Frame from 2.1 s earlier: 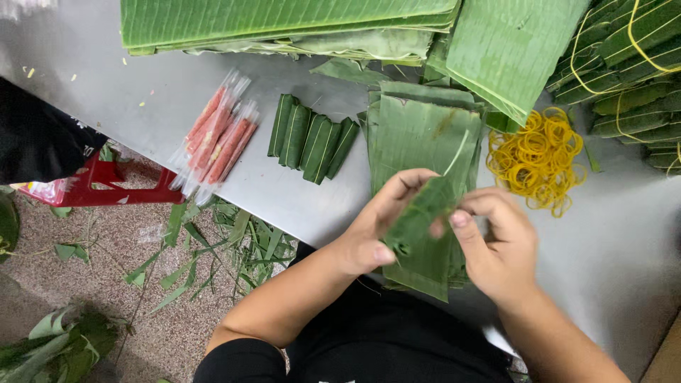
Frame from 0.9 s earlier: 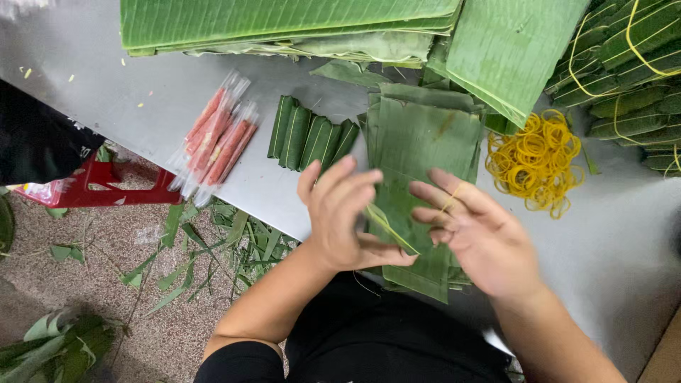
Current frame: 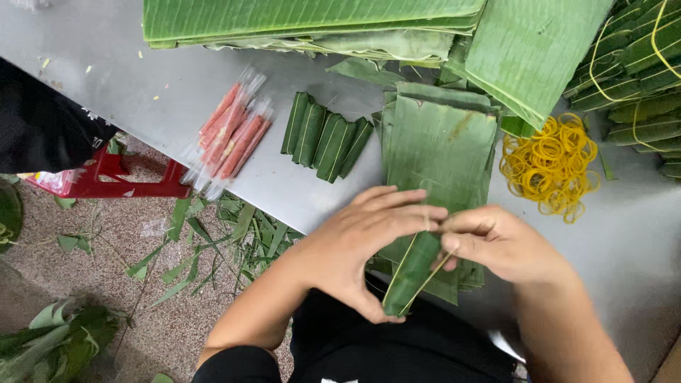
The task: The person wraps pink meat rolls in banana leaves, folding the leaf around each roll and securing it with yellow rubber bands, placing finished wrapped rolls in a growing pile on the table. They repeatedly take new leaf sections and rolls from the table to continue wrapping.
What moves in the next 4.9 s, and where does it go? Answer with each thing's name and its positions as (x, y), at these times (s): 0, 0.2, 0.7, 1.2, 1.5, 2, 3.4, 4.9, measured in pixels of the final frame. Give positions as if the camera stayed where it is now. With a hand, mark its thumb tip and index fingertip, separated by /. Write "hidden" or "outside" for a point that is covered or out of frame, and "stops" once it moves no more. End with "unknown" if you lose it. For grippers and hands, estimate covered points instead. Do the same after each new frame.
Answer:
banana-leaf wrapped roll: (412, 273) (356, 223) (317, 142) (308, 147) stops
large banana leaf: (309, 15) (309, 15) (290, 10) (381, 29) (390, 83) (430, 85) (310, 147) (440, 156)
yellow rubber band: (426, 266) (360, 223) hidden hidden hidden hidden hidden hidden
left hand: (393, 319)/(430, 224) (368, 262)/(355, 167) (339, 195)/(323, 145) (393, 219)/(385, 160) (276, 144)/(288, 113) (248, 137)/(259, 126) (295, 168)/(295, 152) (408, 200)/(378, 144)
right hand: (448, 237)/(433, 243) (437, 184)/(427, 177) (383, 29)/outside outside (400, 184)/(389, 174) (447, 181)/(436, 182) (396, 240)/(392, 250) (341, 353)/(305, 279)

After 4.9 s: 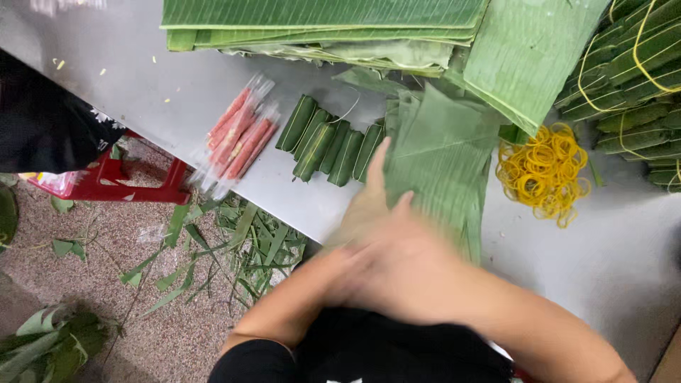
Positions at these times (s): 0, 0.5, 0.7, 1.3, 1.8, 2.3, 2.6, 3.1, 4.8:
large banana leaf: (438, 165) (433, 195) stops
banana leaf section: (319, 13) (346, 50) (354, 61) (379, 95) (392, 102) (587, 92) (502, 88) (408, 114) (432, 150)
left hand: (407, 207)/(378, 153) (388, 235)/(376, 189) (369, 225)/(370, 194) (296, 138)/(303, 113) (322, 163)/(336, 146) (228, 139)/(241, 111) (305, 152)/(328, 126) (326, 151)/(335, 140) (396, 207)/(381, 177)

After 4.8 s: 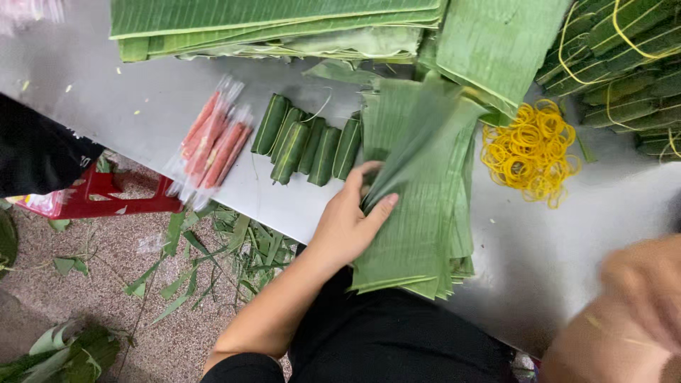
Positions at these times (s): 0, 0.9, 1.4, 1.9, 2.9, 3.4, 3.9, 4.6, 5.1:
banana leaf section: (415, 138) (294, 151) (277, 117) (418, 252) (471, 205) (423, 195) (420, 194) (412, 201) (416, 206)
pink meat roll in plastic: hidden hidden hidden hidden hidden hidden (185, 177) (352, 219) (412, 240)
left hand: (385, 199)/(369, 169) (294, 161)/(322, 143) (338, 190)/(344, 157) (375, 194)/(405, 190) (394, 222)/(380, 189) (266, 180)/(248, 170) (199, 210)/(183, 207) (341, 217)/(343, 198) (376, 233)/(384, 239)
right hand: outside (441, 248)/(443, 259) (538, 371)/(533, 327) (435, 274)/(413, 249) (499, 213)/(497, 198) (421, 239)/(403, 222) (421, 243)/(397, 222) (405, 263)/(402, 223) (449, 242)/(451, 259)

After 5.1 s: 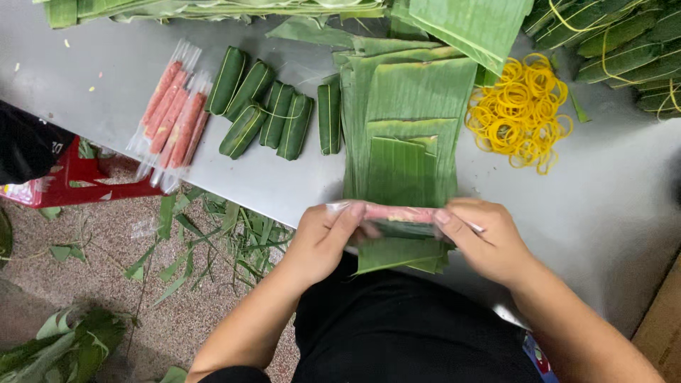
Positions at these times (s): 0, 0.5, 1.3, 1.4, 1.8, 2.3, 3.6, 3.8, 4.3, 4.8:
banana leaf section: (402, 179) (398, 181) (395, 158) (396, 156) (388, 142) (387, 208) hidden hidden hidden hidden
pink meat roll in plastic: (399, 214) (397, 196) hidden hidden hidden hidden hidden hidden hidden hidden
yellow-edged banana-leaf roll: hidden hidden hidden hidden hidden hidden (398, 193) (403, 177) (410, 149) (407, 121)
left hand: (361, 208)/(371, 213) (383, 230)/(379, 199) (384, 192)/(384, 170) (384, 181)/(383, 161) (386, 255)/(394, 226) (382, 268)/(385, 247) (394, 209)/(390, 188) (395, 190)/(393, 171) (403, 158)/(397, 139) (400, 144)/(397, 100)
right hand: (437, 215)/(440, 231) (417, 236)/(417, 205) (407, 188)/(404, 164) (407, 180)/(407, 155) (408, 167)/(404, 139) (411, 234)/(402, 207) (408, 212)/(409, 185) (410, 200)/(410, 177) (420, 166)/(419, 143) (422, 143)/(422, 108)

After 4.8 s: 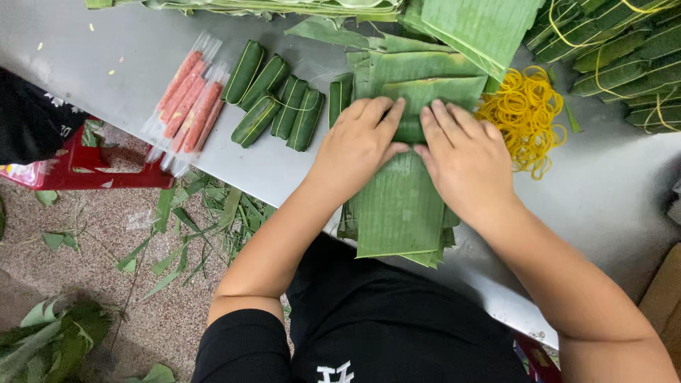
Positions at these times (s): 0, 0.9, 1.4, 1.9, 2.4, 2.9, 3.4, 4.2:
yellow-edged banana-leaf roll: (411, 126) (377, 185) (403, 190) (400, 189) (409, 213) (412, 233) (413, 248) (422, 234)
left hand: (403, 147)/(403, 105) (400, 205)/(385, 151) (416, 221)/(403, 162) (418, 218)/(406, 146) (401, 239)/(403, 159) (407, 247)/(414, 190) (390, 240)/(430, 245) (399, 259)/(425, 200)

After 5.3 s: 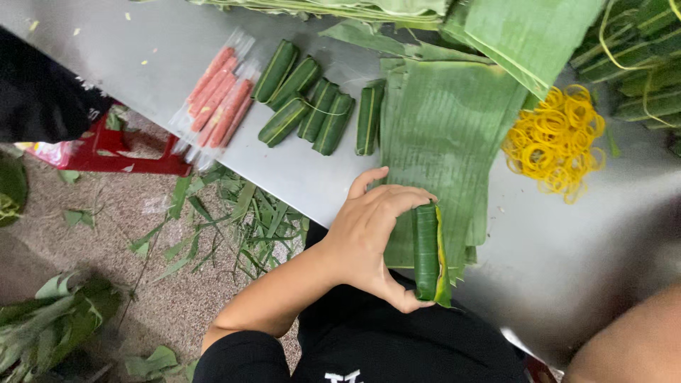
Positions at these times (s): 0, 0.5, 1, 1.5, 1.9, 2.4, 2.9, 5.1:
yellow-edged banana-leaf roll: (430, 252) (434, 245) (440, 243) (432, 237) (428, 208) (417, 192) (368, 159) (314, 111)
yellow rubber band: hidden (545, 183) (608, 145) (470, 218) (441, 249) (416, 202) (411, 214) (321, 112)
left hand: (424, 302)/(422, 200) (429, 295)/(428, 192) (436, 294)/(437, 189) (418, 286)/(447, 186) (429, 268)/(433, 173) (428, 244)/(402, 150) (393, 209)/(400, 140) (351, 188)/(378, 143)
right hand: (608, 204)/(628, 199) (544, 172)/(561, 170) (613, 167)/(616, 162) (468, 217)/(469, 212) (481, 255)/(462, 239) (438, 269)/(443, 264) (449, 304)/(447, 287) unknown

